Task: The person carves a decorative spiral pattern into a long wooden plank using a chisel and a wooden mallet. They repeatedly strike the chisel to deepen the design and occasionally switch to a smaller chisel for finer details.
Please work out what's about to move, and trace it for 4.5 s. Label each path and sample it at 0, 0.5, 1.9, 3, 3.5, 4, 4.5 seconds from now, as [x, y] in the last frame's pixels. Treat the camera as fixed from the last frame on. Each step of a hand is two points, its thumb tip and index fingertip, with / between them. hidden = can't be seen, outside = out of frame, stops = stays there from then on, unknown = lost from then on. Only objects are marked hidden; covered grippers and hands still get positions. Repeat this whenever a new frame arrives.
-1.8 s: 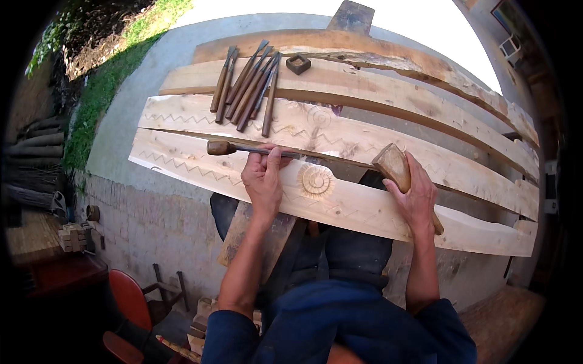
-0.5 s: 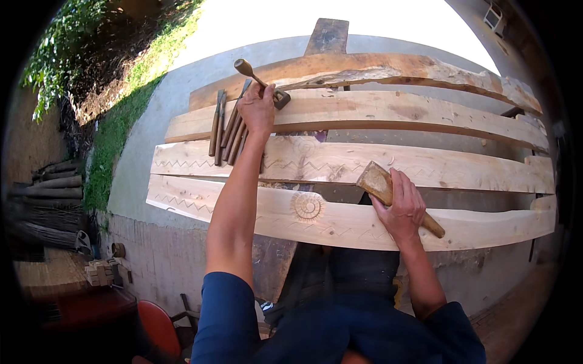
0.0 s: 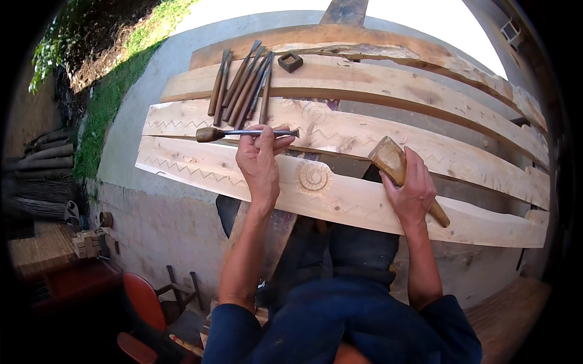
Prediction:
chisel with bulbous wooden handle: [240, 133] [259, 164] [279, 173] hidden hidden [244, 183] hidden
wooden mallet: [402, 176] [403, 175] [387, 170] [290, 172] [328, 136] [340, 146] [335, 148]
left hand: [266, 126]/[268, 126] [292, 159]/[290, 157] [313, 166]/[310, 162] [325, 197]/[310, 173] [320, 195]/[308, 174] [298, 166]/[298, 171] [298, 168]/[301, 177]
right hand: [386, 175]/[407, 146] [388, 173]/[408, 145] [375, 175]/[369, 155] [257, 169]/[221, 150] [270, 165]/[250, 150] [328, 151]/[293, 113] [320, 154]/[283, 124]

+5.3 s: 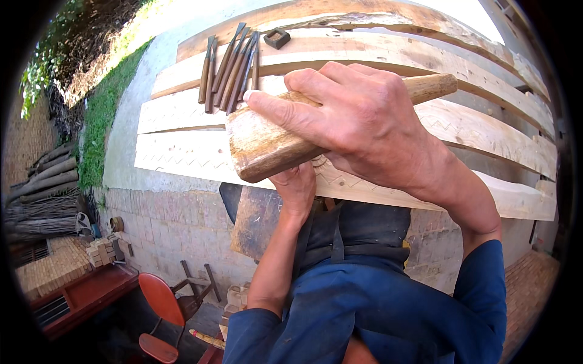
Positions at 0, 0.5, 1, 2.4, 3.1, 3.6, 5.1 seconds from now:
chisel with bulbous wooden handle: hidden [275, 179] hidden [261, 166] [250, 174] [241, 179] hidden
wooden mallet: [323, 118] [313, 119] [301, 135] [333, 132] [277, 138] [316, 120] [327, 135]
left hand: [297, 146]/[298, 154] [314, 150]/[301, 143] [327, 167]/[305, 144] [309, 154]/[308, 142] [319, 157]/[308, 139] [304, 146]/[298, 149] [315, 159]/[305, 145]
right hand: [303, 131]/[261, 98] [292, 131]/[243, 97] [283, 144]/[222, 127] [331, 133]/[283, 100] [266, 137]/[222, 115] [300, 131]/[258, 101] [303, 139]/[260, 95]

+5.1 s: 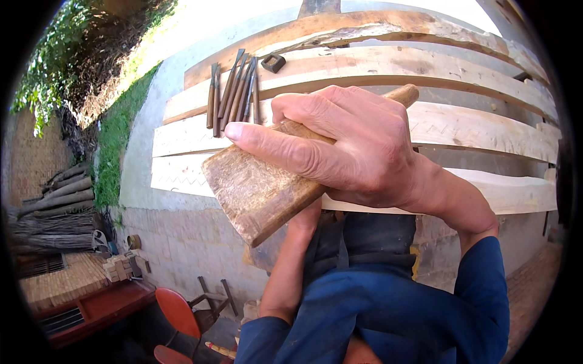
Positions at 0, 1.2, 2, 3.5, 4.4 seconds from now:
chisel with bulbous wooden handle: hidden [268, 201] [276, 185] [327, 182] [274, 188]
wooden mallet: [301, 157] [382, 128] [385, 162] [362, 182] [463, 151]
left hand: [315, 175]/[304, 163] [288, 172]/[285, 166] [296, 168]/[294, 160] [318, 171]/[314, 169] [282, 163]/[273, 159]
right hand: [286, 161]/[240, 133] [362, 146]/[368, 110] [376, 157]/[372, 150] [359, 173]/[339, 162] [440, 150]/[455, 129]

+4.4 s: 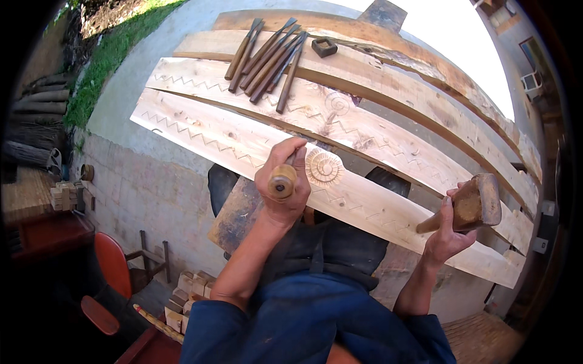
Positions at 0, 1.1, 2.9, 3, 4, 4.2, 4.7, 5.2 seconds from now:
chisel with bulbous wooden handle: [286, 171] [372, 182] [365, 189] [364, 189] [268, 130] [287, 141] [295, 141] [303, 144]
wooden mallet: [465, 209] [467, 212] [443, 225] [443, 220] [401, 209] stops
left hand: [305, 148]/[299, 141] [354, 176]/[364, 164] [348, 178]/[357, 169] [347, 179]/[357, 170] [293, 140]/[294, 134] [305, 148]/[307, 143] [308, 151]/[310, 146] [311, 152]/[312, 148]
right hand: [447, 200]/[465, 188] [451, 202]/[477, 184] [422, 206]/[456, 198] [423, 206]/[456, 198] [391, 205]/[392, 200] [389, 206]/[390, 201] stops

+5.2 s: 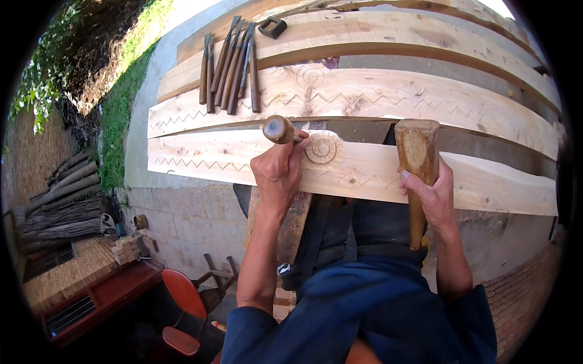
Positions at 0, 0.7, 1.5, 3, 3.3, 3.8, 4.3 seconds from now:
chisel with bulbous wooden handle: [290, 135] [318, 138] [333, 141] [299, 139] [312, 139] [334, 143] [346, 141]
wooden mallet: [417, 167] [415, 161] [420, 136] [417, 149] [424, 141] [494, 143] [434, 137]
left hand: [301, 139]/[301, 134] [307, 143]/[311, 137] [317, 143]/[319, 136] [300, 146]/[300, 145] [307, 146]/[306, 142] [314, 148]/[317, 141] [313, 145]/[316, 141]
right hand: [403, 171]/[408, 161] [400, 170]/[409, 149] [428, 141]/[437, 89] [414, 157]/[426, 115] [414, 151]/[441, 106] [428, 138]/[471, 102] [427, 143]/[451, 103]

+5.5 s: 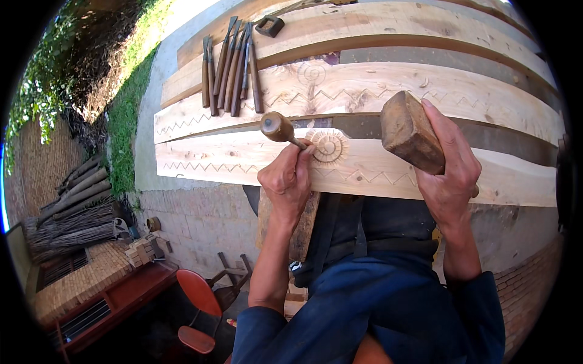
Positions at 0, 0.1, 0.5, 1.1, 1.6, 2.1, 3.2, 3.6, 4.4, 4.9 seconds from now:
chisel with bulbous wooden handle: [292, 139] [297, 138] [342, 135] [314, 144] [276, 147] [288, 141] [332, 142] [256, 176] [289, 146] [322, 127]
wooden mallet: [418, 138] [418, 139] [481, 113] [431, 122] [426, 129] [422, 134] [442, 91] [428, 118] [409, 126] [424, 89]
left hand: [309, 145]/[306, 147] [310, 146]/[307, 147] [320, 146]/[322, 136] [304, 149]/[304, 142] [305, 150]/[302, 149] [310, 148]/[307, 147] [325, 151]/[320, 143] [292, 161]/[292, 158] [312, 152]/[308, 150] [325, 147]/[319, 144]
right hand: [428, 151]/[425, 104] [427, 151]/[425, 104] [434, 131]/[472, 97] [434, 132]/[442, 83] [426, 141]/[434, 97] [425, 144]/[427, 98] [420, 117]/[440, 59] [427, 131]/[433, 82] [414, 138]/[412, 91] [414, 106]/[435, 59]

